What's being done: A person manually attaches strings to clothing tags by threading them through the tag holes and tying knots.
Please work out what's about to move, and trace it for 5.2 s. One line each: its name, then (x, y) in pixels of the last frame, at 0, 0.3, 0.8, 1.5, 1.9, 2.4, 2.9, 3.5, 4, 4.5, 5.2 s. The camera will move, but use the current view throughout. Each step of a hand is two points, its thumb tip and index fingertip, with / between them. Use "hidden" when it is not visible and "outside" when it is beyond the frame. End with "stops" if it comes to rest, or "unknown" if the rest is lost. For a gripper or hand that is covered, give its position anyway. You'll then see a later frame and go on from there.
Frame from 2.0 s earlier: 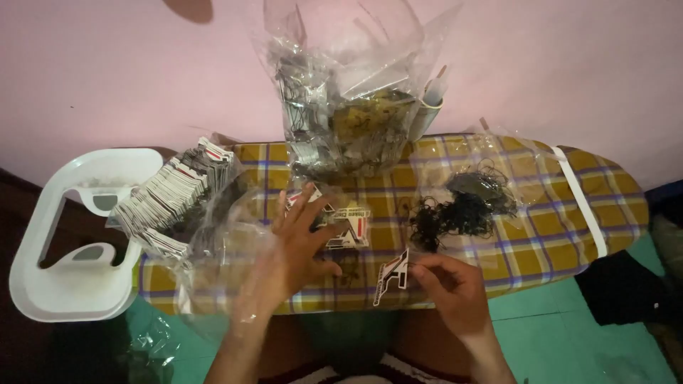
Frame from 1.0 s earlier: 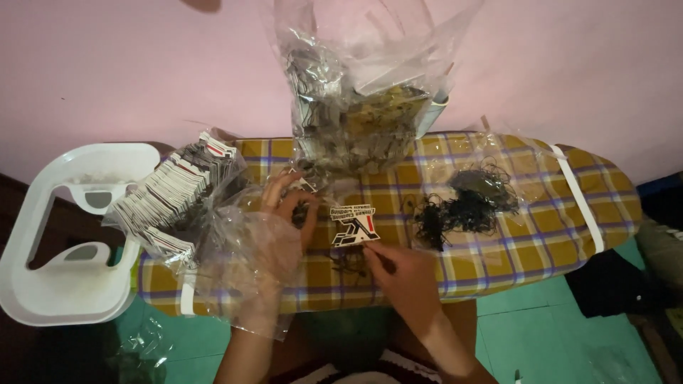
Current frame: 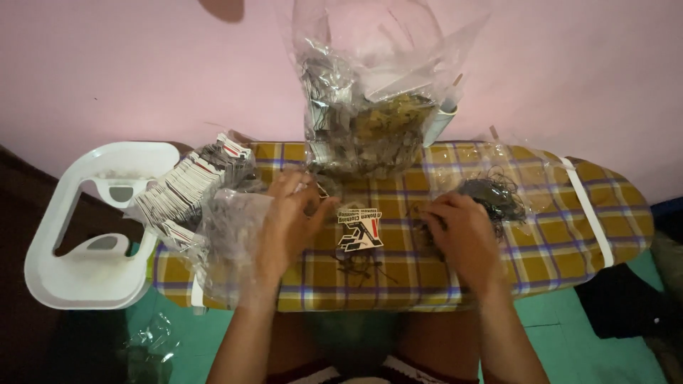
stack of strung clothing tags: (359, 229) (359, 229) (359, 229) (359, 229) (359, 229) (363, 230) (359, 226) (388, 232) (402, 372) outside (415, 375)
small clear packet of loose tags: (315, 191) (311, 189) (314, 185) (307, 191) (310, 189) (303, 198) stops
left hand: (336, 202)/(311, 214) (319, 209)/(320, 203) (307, 217)/(301, 206) (300, 202)/(293, 192) (316, 221)/(304, 212) (354, 253)/(348, 251) (350, 254)/(344, 244) (355, 304)/(356, 276) outside outside outside
right hand: (421, 216)/(424, 214) (418, 216)/(418, 210) (417, 212)/(415, 210) (423, 209)/(427, 207) (419, 218)/(419, 215) (396, 240)/(385, 231) (373, 260)/(368, 233) (396, 275)/(406, 263) outside outside outside

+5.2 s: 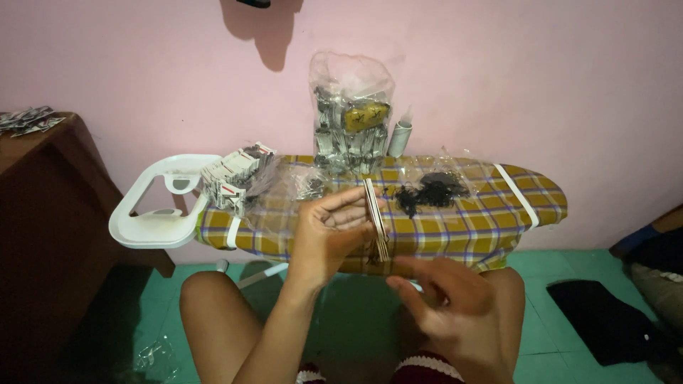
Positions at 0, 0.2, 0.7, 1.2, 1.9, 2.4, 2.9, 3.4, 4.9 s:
stack of strung clothing tags: (377, 219) (381, 223) (381, 225) (382, 225) (369, 229) (340, 237) (354, 269) (369, 293) (348, 280)
left hand: (379, 231)/(366, 189) (385, 233)/(381, 191) (385, 239)/(374, 190) (384, 240)/(369, 191) (372, 231)/(374, 209) (344, 227)/(350, 207) (360, 264)/(377, 258) (383, 291)/(377, 300) (343, 261)/(350, 253)
right hand: (394, 283)/(397, 265) (395, 273)/(397, 242) (405, 275)/(404, 276) (398, 285)/(394, 283) (375, 232)/(358, 258) (369, 253)/(360, 275) (372, 265)/(364, 261) (374, 275)/(369, 278) (357, 288)/(360, 269)

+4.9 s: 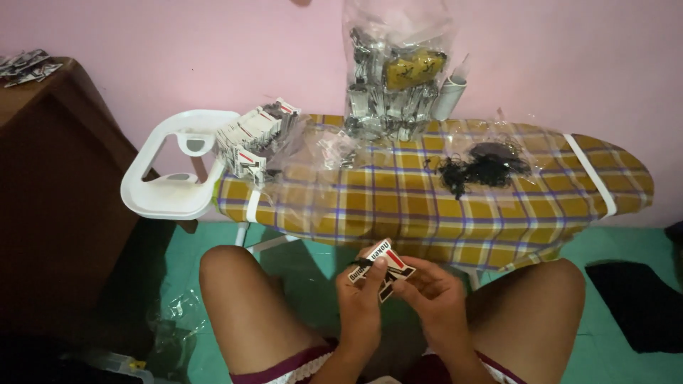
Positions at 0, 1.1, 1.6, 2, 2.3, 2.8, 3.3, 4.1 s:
stack of strung clothing tags: (382, 270) (313, 166) (313, 162) (260, 159) (257, 168) hidden hidden hidden
left hand: (382, 258)/(388, 245) (330, 172)/(324, 187) (324, 154)/(326, 168) (325, 177)/(330, 177) (318, 188)/(326, 181) (321, 193)/(319, 197) (328, 200)/(321, 195) (426, 225)/(411, 239)
right hand: (394, 284)/(398, 261) (335, 180)/(327, 159) (360, 191)/(358, 187) (305, 166)/(305, 155) (301, 153)/(295, 140) (252, 175)/(254, 175) (318, 207)/(308, 201) (358, 136)/(369, 154)

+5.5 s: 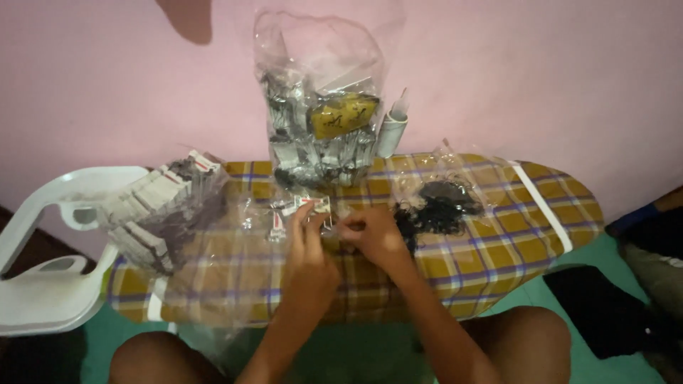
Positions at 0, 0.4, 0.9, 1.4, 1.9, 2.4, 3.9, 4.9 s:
small clear packet of loose tags: (301, 218) (319, 218) (327, 212) (320, 213) (315, 214) (325, 215) (306, 217) (306, 217)
die-cut clothing tag: hidden hidden hidden hidden hidden (329, 210) (358, 217) (365, 223)
black tag string: hidden hidden hidden hidden (393, 217) (404, 214) (367, 214) (363, 223)
left hand: (313, 252)/(324, 214) (310, 242)/(324, 219) (340, 223)/(331, 219) (339, 235)/(314, 215) (331, 241)/(310, 230) (319, 229)/(322, 224) (354, 233)/(347, 216) (356, 234)/(360, 230)
right hand: (338, 231)/(334, 229) (387, 229)/(380, 208) (387, 207)/(383, 200) (380, 212)/(383, 203) (399, 223)/(394, 216) (410, 226)/(402, 215) (371, 219)/(365, 218) (360, 237)/(357, 224)

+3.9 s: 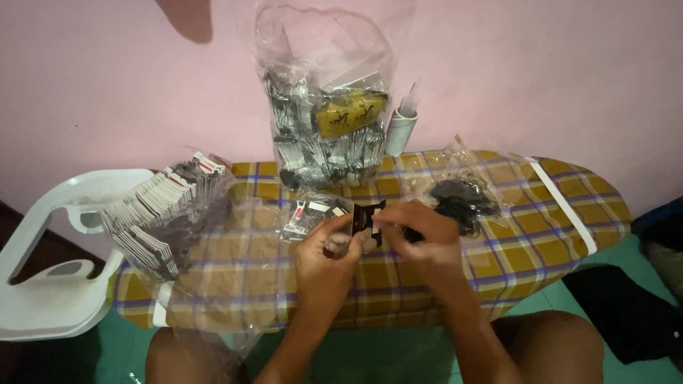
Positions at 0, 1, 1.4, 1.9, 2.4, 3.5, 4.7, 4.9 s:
die-cut clothing tag: (367, 221) (375, 227) (373, 232) (383, 197) (397, 196) (378, 281) (365, 260) (365, 260)
black tag string: (377, 218) (373, 227) (358, 232) (382, 225) (382, 226) (386, 313) hidden hidden
left hand: (363, 237)/(356, 220) (366, 238)/(369, 235) (340, 233)/(347, 228) (383, 254)/(385, 250) (383, 247)/(370, 215) (393, 318)/(401, 341) (350, 222)/(352, 224) (332, 229)/(337, 231)
right hand: (381, 223)/(374, 222) (370, 241)/(367, 228) (387, 240)/(379, 234) (410, 211)/(390, 202) (403, 212)/(408, 204) (392, 305)/(375, 277) (390, 222)/(388, 217) (389, 214)/(376, 212)

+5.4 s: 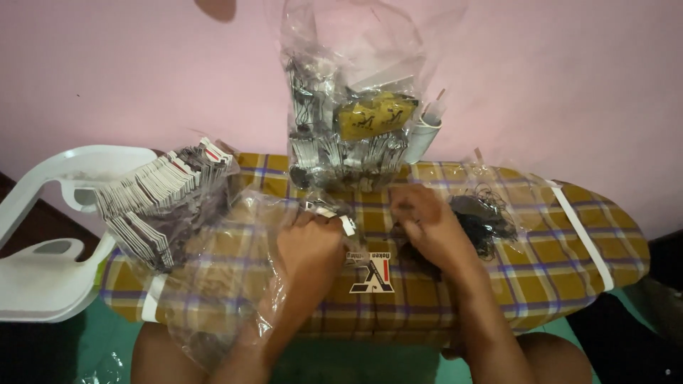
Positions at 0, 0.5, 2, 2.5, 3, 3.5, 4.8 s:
small clear packet of loose tags: (326, 217) (326, 216) (343, 234) stops
die-cut clothing tag: hidden hidden (335, 209) (347, 218) (360, 236) (367, 237) (370, 241)
black tag string: (393, 196) (419, 193) (419, 196) (374, 228) (379, 229) (379, 247) (386, 262)
left hand: (332, 234)/(333, 232) (331, 247)/(331, 219) (338, 214)/(336, 204) (358, 229)/(351, 219) (374, 242)/(373, 223) (374, 243)/(375, 235) (378, 247)/(378, 242)
right hand: (401, 210)/(397, 203) (421, 198)/(418, 199) (426, 197)/(421, 197) (377, 229)/(372, 219) (382, 241)/(382, 233) (385, 246)/(370, 233) (385, 263)/(382, 252)

